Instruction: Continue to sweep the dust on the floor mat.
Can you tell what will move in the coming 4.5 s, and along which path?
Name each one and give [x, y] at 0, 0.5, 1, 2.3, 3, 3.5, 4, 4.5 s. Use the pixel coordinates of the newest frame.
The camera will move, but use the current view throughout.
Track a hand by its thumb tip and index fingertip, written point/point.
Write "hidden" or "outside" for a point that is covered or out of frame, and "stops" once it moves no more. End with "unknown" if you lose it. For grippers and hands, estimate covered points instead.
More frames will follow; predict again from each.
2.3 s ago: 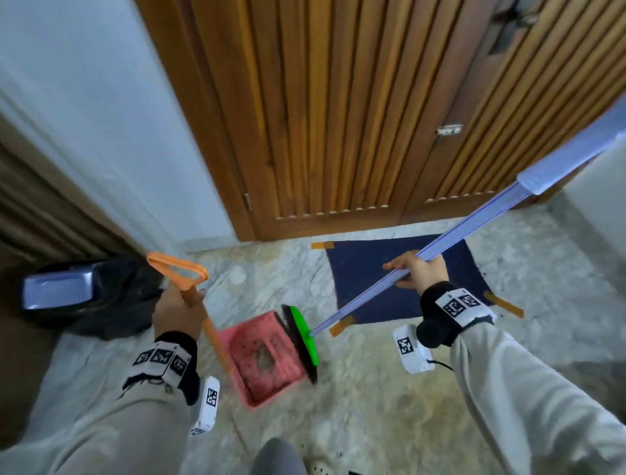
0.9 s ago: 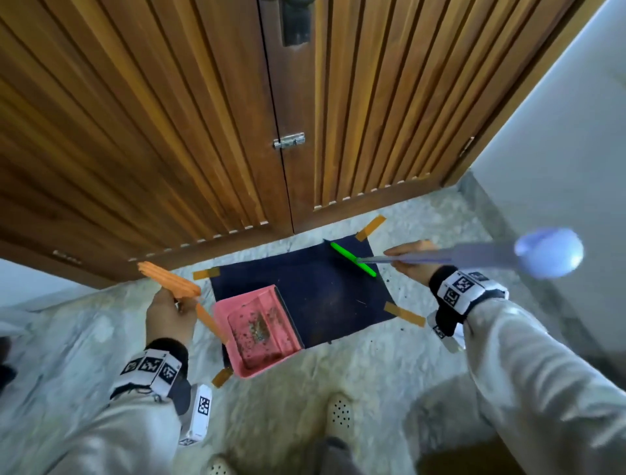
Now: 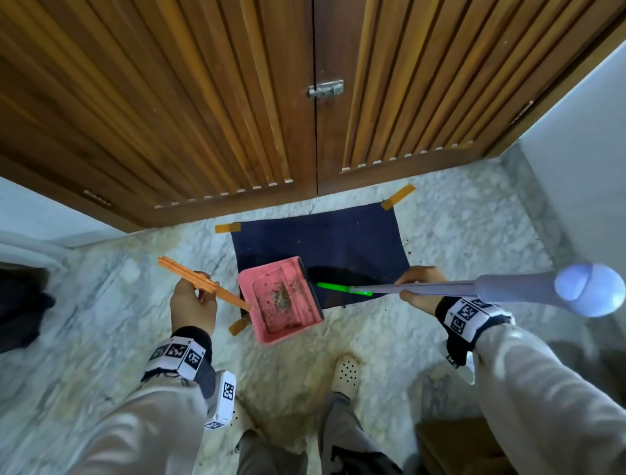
pink dustpan with orange handle: [276, 299] [276, 313] [276, 328] [261, 348] [250, 360] [208, 383] [171, 415] [148, 441]
green broom with lavender handle: [406, 289] [409, 233] [403, 268] [426, 262] [417, 280] [387, 332] [314, 379] [300, 363]
right hand: [379, 293]/[388, 294] [409, 231]/[409, 230] [406, 265]/[408, 261] [423, 253]/[426, 259] [418, 269]/[417, 271] [380, 324]/[384, 332] [316, 365]/[309, 373] [286, 366]/[294, 366]

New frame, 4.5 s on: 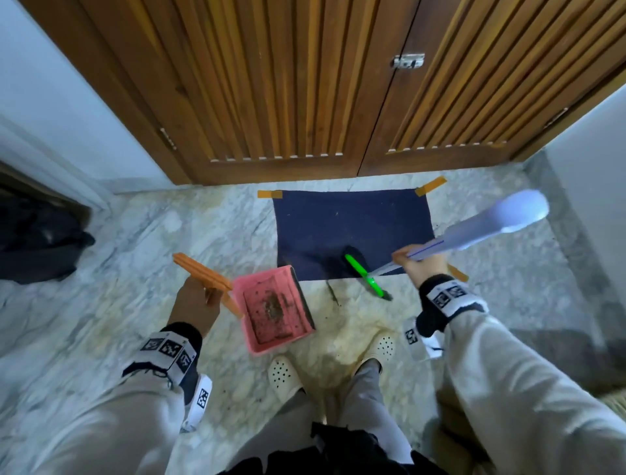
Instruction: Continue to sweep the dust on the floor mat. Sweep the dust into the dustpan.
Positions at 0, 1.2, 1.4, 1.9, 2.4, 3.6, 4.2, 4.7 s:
pink dustpan with orange handle: [269, 309] [218, 320] [208, 324] [202, 321] [208, 324] [223, 378] outside outside
green broom with lavender handle: [407, 258] [314, 245] [305, 264] [306, 241] [325, 240] [419, 304] [341, 368] [278, 418]
left hand: [218, 285]/[217, 283] [146, 325]/[150, 322] [144, 319]/[148, 318] [152, 313]/[150, 315] [160, 304]/[156, 299] [151, 373]/[145, 362] outside/[40, 471] outside
right hand: [395, 258]/[397, 263] [311, 252]/[304, 256] [307, 269]/[290, 274] [306, 246]/[300, 242] [332, 243]/[318, 240] [419, 298]/[408, 298] [343, 361]/[350, 378] [265, 415]/[267, 423]

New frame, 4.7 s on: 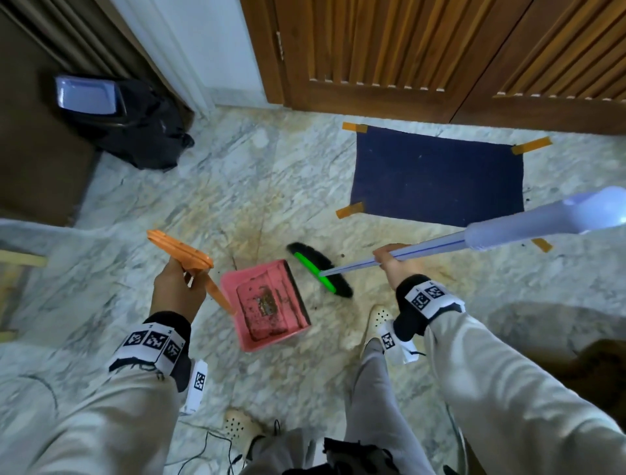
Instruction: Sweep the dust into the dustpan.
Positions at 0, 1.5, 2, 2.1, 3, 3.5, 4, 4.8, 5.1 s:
pink dustpan with orange handle: [262, 304] [279, 278] [271, 278] [269, 278] [182, 314] [153, 334] [109, 369] [67, 337] [59, 306]
green broom with lavender handle: [386, 258] [419, 218] [438, 209] [413, 212] [372, 187] [272, 274] [275, 284] [226, 280] [226, 242]
left hand: [202, 269]/[195, 262] [220, 254]/[217, 250] [223, 252]/[224, 245] [223, 251]/[222, 243] [63, 300]/[56, 295] [66, 328]/[63, 321] [7, 335]/outside outside outside
right hand: [376, 251]/[374, 262] [413, 213]/[413, 216] [438, 194]/[437, 196] [411, 201]/[409, 210] [373, 166]/[370, 173] [266, 264]/[267, 277] [278, 268]/[272, 273] [224, 265]/[229, 276] [217, 226]/[230, 234]

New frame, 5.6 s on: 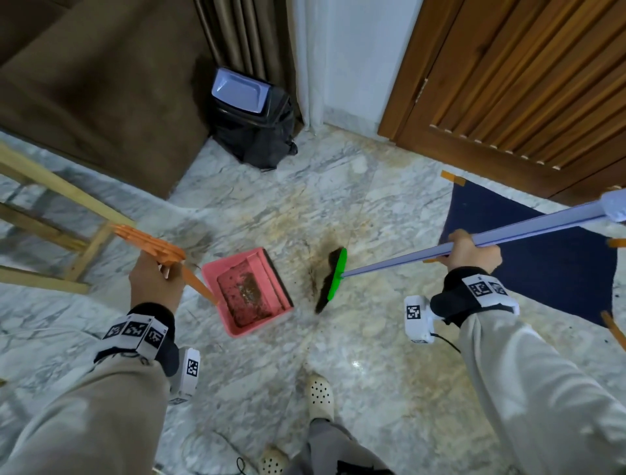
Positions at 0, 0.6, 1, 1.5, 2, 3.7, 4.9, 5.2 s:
pink dustpan with orange handle: [243, 291] [235, 302] [221, 307] [182, 299] [209, 267] [194, 266] [19, 269] [10, 275]
green broom with lavender handle: [443, 249] [357, 225] [355, 290] [372, 255] [325, 316] [399, 218] [127, 239] [148, 214]
left hand: [174, 261]/[171, 256] [170, 284]/[170, 280] [143, 294]/[140, 290] [130, 237]/[126, 222] [177, 226]/[180, 224] [122, 223]/[121, 214] outside outside
right hand: [448, 233]/[451, 240] [351, 223]/[354, 228] [357, 293]/[351, 295] [366, 249]/[373, 254] [327, 309]/[318, 308] [404, 205]/[412, 210] [128, 230]/[124, 238] [146, 203]/[147, 209]

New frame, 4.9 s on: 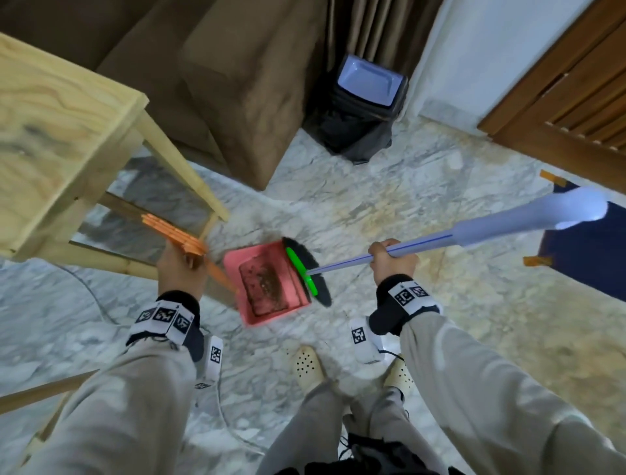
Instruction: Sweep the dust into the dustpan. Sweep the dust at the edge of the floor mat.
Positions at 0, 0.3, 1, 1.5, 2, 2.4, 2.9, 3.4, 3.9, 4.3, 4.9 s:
pink dustpan with orange handle: [263, 283] [254, 288] [221, 293] [212, 301] [211, 309] [205, 307] [224, 304] [401, 285] outside outside outside
green broom with lavender handle: [376, 256] [409, 232] [341, 243] [383, 228] [377, 255] [316, 262] [393, 229] outside outside outside outside
left hand: [196, 255]/[192, 250] [182, 261]/[177, 258] [148, 267]/[146, 265] [136, 268]/[133, 261] [141, 280]/[135, 273] [132, 281]/[123, 276] [163, 274]/[157, 264] [333, 208]/[319, 193] outside outside outside
right hand: [373, 245]/[374, 255] [409, 220]/[406, 225] [335, 234]/[337, 244] [383, 214]/[383, 222] [377, 243]/[383, 255] [315, 249]/[317, 258] [397, 215]/[398, 219] outside outside outside outside

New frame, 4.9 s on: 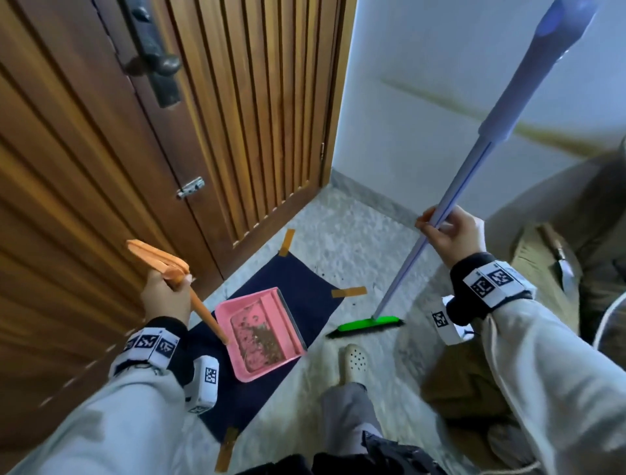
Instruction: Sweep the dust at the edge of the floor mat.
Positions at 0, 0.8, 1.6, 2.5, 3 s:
pink dustpan with orange handle: [256, 334] [320, 227] [313, 230] stops
green broom with lavender handle: [429, 230] [368, 171] [371, 189] [329, 163] [369, 144]
left hand: [189, 274]/[175, 274] [282, 220]/[276, 220] [272, 223]/[269, 225] [271, 227]/[268, 226] [275, 221]/[272, 220]
right hand: [419, 225]/[425, 219] [365, 166]/[362, 168] [372, 190]/[369, 191] [325, 166]/[325, 172] [368, 144]/[369, 143]

